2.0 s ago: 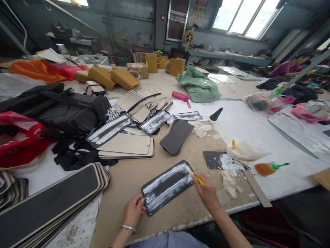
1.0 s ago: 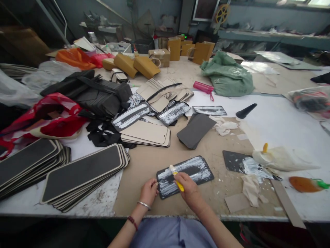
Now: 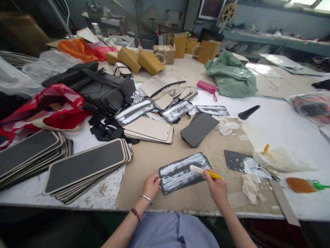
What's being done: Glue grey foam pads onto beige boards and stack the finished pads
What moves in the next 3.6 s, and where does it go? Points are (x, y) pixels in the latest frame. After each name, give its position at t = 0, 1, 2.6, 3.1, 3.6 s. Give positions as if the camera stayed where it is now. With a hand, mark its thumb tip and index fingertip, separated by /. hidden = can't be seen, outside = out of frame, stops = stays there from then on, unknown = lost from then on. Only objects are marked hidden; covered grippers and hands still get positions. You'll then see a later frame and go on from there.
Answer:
yellow-handled glue brush: (205, 172) (225, 178) hidden (321, 187) hidden
grey foam pad: (185, 173) (188, 173) (253, 115) (264, 115) (268, 112)
left hand: (159, 180)/(159, 182) (166, 177)/(163, 179) (250, 114)/(244, 113) (262, 113)/(255, 112) (264, 111)/(258, 110)
right hand: (205, 172)/(204, 172) (223, 178)/(221, 177) unknown

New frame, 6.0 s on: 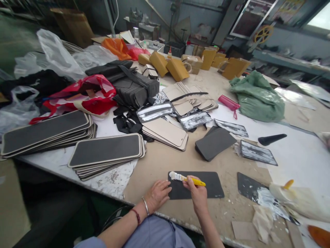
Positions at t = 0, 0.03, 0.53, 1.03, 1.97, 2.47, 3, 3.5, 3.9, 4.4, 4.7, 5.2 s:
yellow-handled glue brush: (188, 180) (189, 180) (231, 185) (188, 198) (187, 193) (206, 198) (231, 200) (238, 213) (247, 201) (213, 191) (236, 201) (190, 176)
grey foam pad: (196, 185) (196, 185) (195, 185) (195, 185) (196, 184) (194, 185) (193, 186) (201, 167) (202, 155) (190, 178) (189, 178) (192, 182)
left hand: (168, 197)/(172, 189) (168, 197)/(172, 189) (167, 195)/(172, 190) (162, 190)/(171, 189) (171, 185)/(174, 185) (168, 183)/(170, 187) (168, 183)/(171, 186) (180, 159)/(180, 156) (181, 143)/(177, 141) (169, 173)/(167, 172) (167, 175)/(168, 173) (168, 180)/(170, 179)
right hand: (189, 177)/(188, 177) (190, 177)/(189, 177) (235, 183)/(231, 185) (192, 198)/(190, 197) (187, 195)/(182, 188) (208, 203)/(205, 197) (227, 203)/(225, 199) (240, 210)/(231, 207) (252, 201)/(243, 197) (217, 189)/(212, 189) (234, 198)/(231, 198) (193, 173)/(190, 174)

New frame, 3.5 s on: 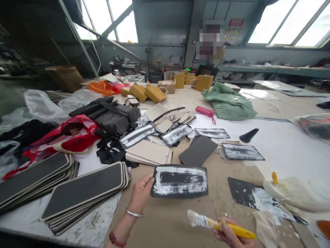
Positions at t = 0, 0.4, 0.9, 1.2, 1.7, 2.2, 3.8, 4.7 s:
yellow-handled glue brush: (222, 226) (230, 209) (201, 207) (226, 213) (175, 195) (222, 199) hidden outside
grey foam pad: (179, 182) (179, 170) (180, 197) (179, 198) (182, 202) (182, 204) (280, 142) (269, 170)
left hand: (155, 179)/(158, 175) (156, 162)/(155, 160) (155, 198)/(155, 197) (154, 200)/(156, 198) (154, 206)/(158, 205) (154, 206)/(157, 204) (269, 139)/(262, 138) (246, 169)/(244, 168)
right hand: (220, 222)/(216, 221) (232, 207)/(227, 205) (202, 203)/(201, 205) (222, 208)/(222, 210) (176, 191)/(177, 192) (220, 196)/(219, 197) unknown

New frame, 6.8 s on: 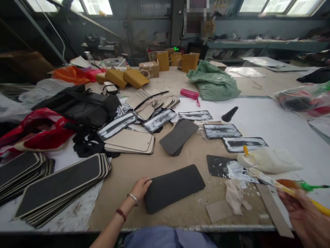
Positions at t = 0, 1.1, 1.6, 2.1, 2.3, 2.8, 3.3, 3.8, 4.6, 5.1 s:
yellow-handled glue brush: (286, 190) (159, 188) (190, 179) (200, 183) (168, 208) (207, 188) (189, 202) (198, 183) (166, 177) (152, 190)
grey foam pad: (174, 188) (169, 188) (169, 188) (170, 188) (170, 187) (169, 187) (170, 184) stops
left hand: (153, 180)/(150, 186) (145, 217)/(150, 209) (147, 213)/(150, 209) (146, 211)/(150, 207) (142, 209)/(148, 206) (141, 210)/(148, 206) (144, 202)/(148, 199) stops
right hand: (286, 190)/(275, 183) (158, 186)/(161, 185) (187, 177)/(190, 177) (194, 183)/(196, 182) (165, 205)/(168, 205) (206, 185)/(208, 188) (188, 202)/(189, 199) (194, 184)/(196, 181) (162, 174)/(166, 174) (152, 190)/(155, 188)

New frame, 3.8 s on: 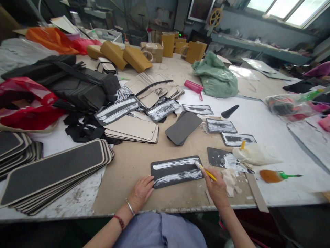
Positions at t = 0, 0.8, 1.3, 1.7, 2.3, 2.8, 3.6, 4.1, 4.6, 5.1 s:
yellow-handled glue brush: (206, 172) (175, 165) (163, 177) (174, 183) (177, 185) (214, 177) (212, 161) (206, 164) (213, 166) (213, 172)
right hand: (203, 172)/(202, 169) (173, 162)/(174, 163) (164, 177)/(164, 175) (177, 181)/(178, 181) (176, 183)/(177, 183) (214, 177)/(213, 177) (211, 159)/(210, 160) (204, 161)/(205, 162) (211, 163)/(210, 164) (210, 169)/(210, 170)

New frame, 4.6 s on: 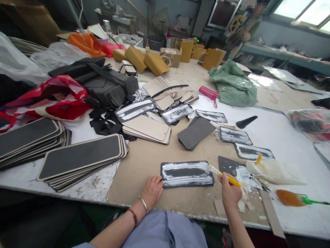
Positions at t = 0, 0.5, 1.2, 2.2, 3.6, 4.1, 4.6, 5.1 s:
yellow-handled glue brush: (225, 176) (225, 182) (213, 188) (214, 189) (217, 190) (181, 184) (181, 181) (184, 181)
left hand: (160, 187)/(165, 185) (161, 184)/(165, 181) (159, 178)/(164, 176) (164, 180)/(167, 177) (162, 181)/(165, 183) (166, 180)/(168, 184) (169, 177)/(169, 174) (170, 177)/(172, 178)
right hand: (223, 173)/(222, 174) (223, 178)/(222, 179) (211, 178)/(212, 183) (211, 179)/(212, 183) (215, 180)/(215, 184) (172, 172)/(178, 178) (177, 171)/(178, 174) (180, 171)/(182, 174)

